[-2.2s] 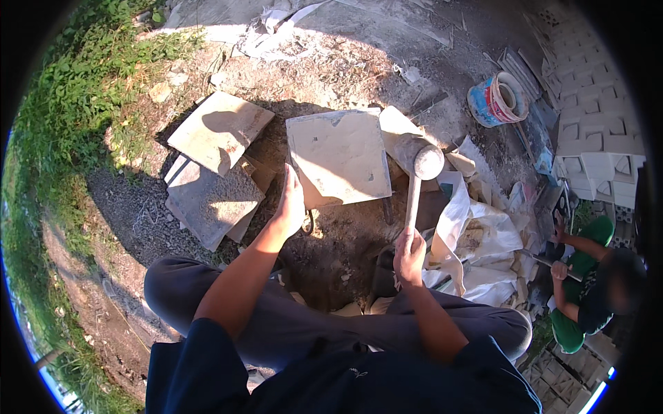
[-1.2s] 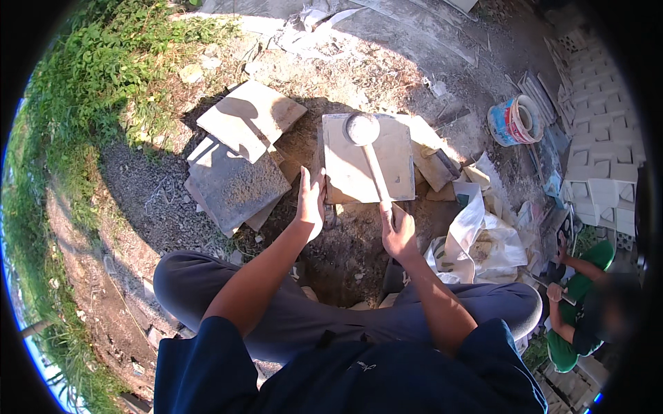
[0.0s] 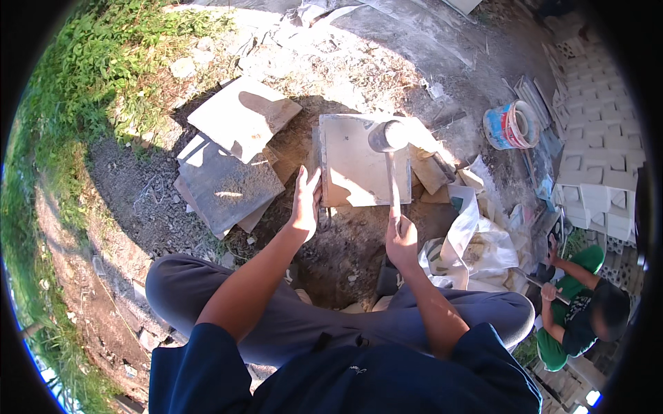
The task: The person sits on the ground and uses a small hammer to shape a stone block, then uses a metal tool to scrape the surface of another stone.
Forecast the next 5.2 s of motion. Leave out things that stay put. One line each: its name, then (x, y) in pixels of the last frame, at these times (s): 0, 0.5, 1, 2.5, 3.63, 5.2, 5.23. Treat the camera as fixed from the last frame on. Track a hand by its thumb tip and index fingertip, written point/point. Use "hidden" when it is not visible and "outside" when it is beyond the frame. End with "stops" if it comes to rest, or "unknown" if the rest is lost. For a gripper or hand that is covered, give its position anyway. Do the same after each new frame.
wooden-handled mallet: (393, 166) (389, 190) (358, 222) (358, 227) (408, 167) hidden hidden
left hand: (300, 165)/(323, 167) (289, 168)/(319, 166) (276, 171)/(319, 173) (273, 172)/(315, 180) (296, 154)/(305, 162) (308, 130)/(326, 125) (306, 130)/(325, 126)
right hand: (392, 211)/(392, 230) (386, 236)/(386, 244) (365, 255)/(368, 264) (369, 261)/(370, 272) (409, 177)/(405, 176) (420, 130)/(419, 126) (420, 126)/(414, 124)

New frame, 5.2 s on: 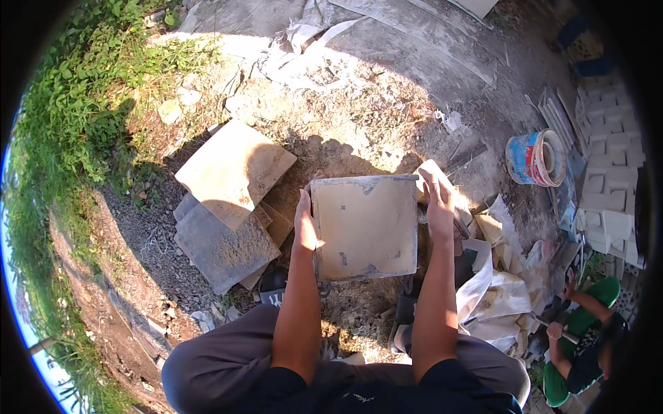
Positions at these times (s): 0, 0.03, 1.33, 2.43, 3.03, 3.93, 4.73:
square beige stone slab with gray edges: (365, 227) (363, 226) (354, 206) (350, 198) (362, 207) stops
left hand: (300, 189)/(322, 178) (299, 188)/(321, 178) (292, 175)/(307, 184) (313, 211)/(303, 193) (352, 265)/(328, 246) (433, 281)/(442, 254) (434, 315)/(436, 304)
right hand: (428, 184)/(428, 174) (429, 179)/(422, 173) (412, 136)/(401, 169) (392, 182)/(392, 166) (443, 217)/(444, 204) (516, 272)/(517, 256) (459, 301)/(457, 298)

